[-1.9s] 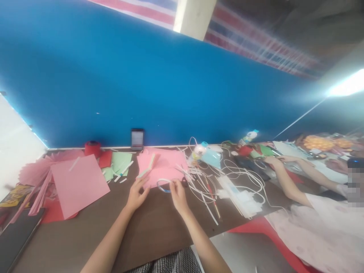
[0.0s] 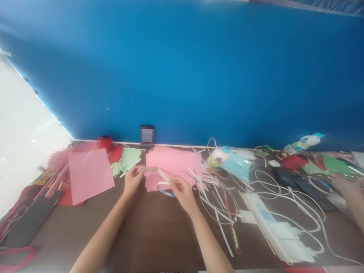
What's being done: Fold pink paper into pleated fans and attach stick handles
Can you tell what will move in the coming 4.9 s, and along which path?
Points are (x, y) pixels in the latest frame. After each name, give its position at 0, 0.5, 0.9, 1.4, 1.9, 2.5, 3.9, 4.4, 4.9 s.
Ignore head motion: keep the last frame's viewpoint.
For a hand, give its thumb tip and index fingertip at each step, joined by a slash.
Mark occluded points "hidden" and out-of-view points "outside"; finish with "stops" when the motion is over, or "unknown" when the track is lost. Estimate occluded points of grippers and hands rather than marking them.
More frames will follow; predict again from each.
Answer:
pink pleated paper fan: (149, 170) (156, 156) (155, 151) (153, 149) (151, 148) (146, 148) (144, 152) (145, 152) (150, 151)
roll of white double-sided tape: (167, 189) (162, 172) (161, 163) (157, 161) (155, 161) (151, 160) (159, 161) (159, 160) (162, 156)
left hand: (145, 169)/(144, 170) (154, 153)/(158, 158) (153, 150)/(158, 157) (152, 149)/(157, 149) (150, 149)/(156, 148) (140, 144)/(145, 146) (135, 143)/(140, 145) (136, 142)/(141, 146) (160, 155)/(157, 147)
right hand: (171, 182)/(170, 183) (160, 162)/(161, 165) (158, 153)/(157, 156) (154, 149)/(153, 152) (152, 147)/(152, 151) (152, 157)/(151, 151) (162, 164)/(152, 154) (162, 163)/(152, 154) (165, 161)/(157, 152)

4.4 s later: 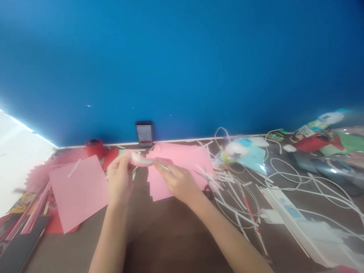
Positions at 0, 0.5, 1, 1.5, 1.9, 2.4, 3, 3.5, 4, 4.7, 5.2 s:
pink pleated paper fan: (143, 160) (150, 156) (147, 155) (152, 161) (148, 163) (147, 161) (150, 195) (146, 197) (150, 199) stops
roll of white double-sided tape: (164, 168) (166, 161) (168, 164) (168, 172) (168, 168) (178, 185) (190, 208) (192, 202) (195, 204) (191, 211) (193, 216)
left hand: (129, 151)/(137, 155) (164, 164)/(159, 152) (156, 156)/(157, 150) (162, 161)/(158, 151) (163, 161)/(159, 156) (158, 160)/(151, 157) (149, 180)/(149, 175) (147, 183)/(147, 177) (148, 185)/(149, 178) stops
right hand: (167, 172)/(153, 162) (171, 168)/(159, 158) (167, 165)/(165, 162) (166, 161)/(164, 164) (167, 163)/(164, 165) (166, 170)/(159, 170) (195, 182)/(191, 171) (204, 195)/(198, 183) (208, 204)/(200, 193) (199, 211)/(193, 203) (202, 208)/(210, 219)

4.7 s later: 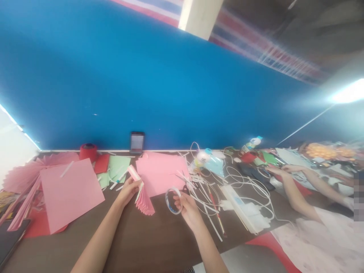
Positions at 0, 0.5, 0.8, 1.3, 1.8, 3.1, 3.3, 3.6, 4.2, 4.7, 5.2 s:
pink pleated paper fan: (142, 193) (143, 193) (143, 194) (144, 189) (147, 194) (148, 185) stops
roll of white double-sided tape: (174, 202) (175, 207) (176, 208) (191, 192) (184, 191) stops
left hand: (141, 181)/(141, 177) (142, 182)/(143, 178) (143, 181)/(144, 177) (143, 180)/(143, 177) (145, 178)/(147, 182) (147, 181)/(145, 172) (148, 181)/(145, 172) (148, 181)/(144, 172) (148, 181)/(145, 172) (148, 181)/(146, 173) (148, 181)/(146, 175)
right hand: (180, 195)/(176, 192) (182, 194)/(187, 203) (183, 194)/(186, 207) (187, 191)/(189, 197) (163, 186)/(162, 183) (148, 181)/(146, 176) (148, 181)/(146, 175) (148, 181)/(146, 176) (149, 181)/(146, 176) (148, 181)/(148, 182) (148, 181)/(148, 181)

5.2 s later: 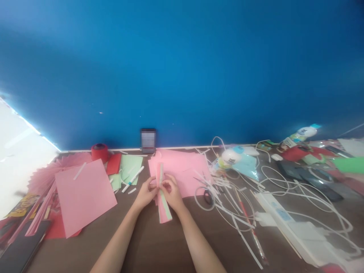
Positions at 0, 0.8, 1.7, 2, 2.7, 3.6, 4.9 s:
pink pleated paper fan: (161, 191) (160, 191) (161, 191) (161, 190) (153, 205) (157, 188) (157, 179)
white tape backing strip: hidden hidden hidden (162, 183) (177, 178) hidden hidden
left hand: (161, 186)/(159, 178) (161, 186)/(159, 177) (161, 186)/(158, 176) (161, 187)/(158, 176) (157, 198)/(162, 187) (154, 181)/(155, 176) (155, 181)/(159, 176)
right hand: (161, 186)/(161, 186) (162, 186)/(160, 188) (162, 185)/(161, 187) (165, 183)/(164, 186) (192, 174)/(189, 176) (158, 193)/(153, 190) (158, 188)/(159, 189)

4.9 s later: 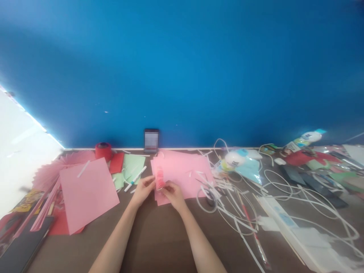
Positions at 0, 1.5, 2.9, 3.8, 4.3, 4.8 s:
pink pleated paper fan: (160, 179) (160, 183) (157, 182) (162, 176) (157, 165) (156, 161)
left hand: (158, 181)/(161, 176) (155, 180)/(154, 178) (153, 178)/(155, 173) (151, 174)/(151, 168) (140, 170)/(139, 169) (142, 172)/(140, 169)
right hand: (160, 189)/(161, 189) (163, 187)/(161, 180) (164, 184)/(163, 187) (179, 177)/(178, 175) (179, 176)/(180, 174) (174, 179)/(177, 175)

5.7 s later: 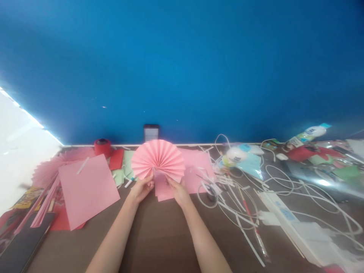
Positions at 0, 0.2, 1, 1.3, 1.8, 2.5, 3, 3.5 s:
pink pleated paper fan: (158, 159) (163, 159) (162, 160) (161, 159) (155, 163) (164, 165) (164, 167) (161, 167)
left hand: (153, 175)/(152, 172) (150, 176)/(147, 178) (148, 176)/(152, 174) (139, 172)/(146, 166) (152, 171)/(152, 169) (162, 178)/(162, 174) (162, 180)/(163, 175) (157, 177)/(156, 169)
right hand: (169, 178)/(170, 171) (174, 175)/(176, 172) (172, 176)/(173, 172) (169, 178)/(169, 169) (169, 179)/(173, 171) (167, 181)/(166, 177) stops

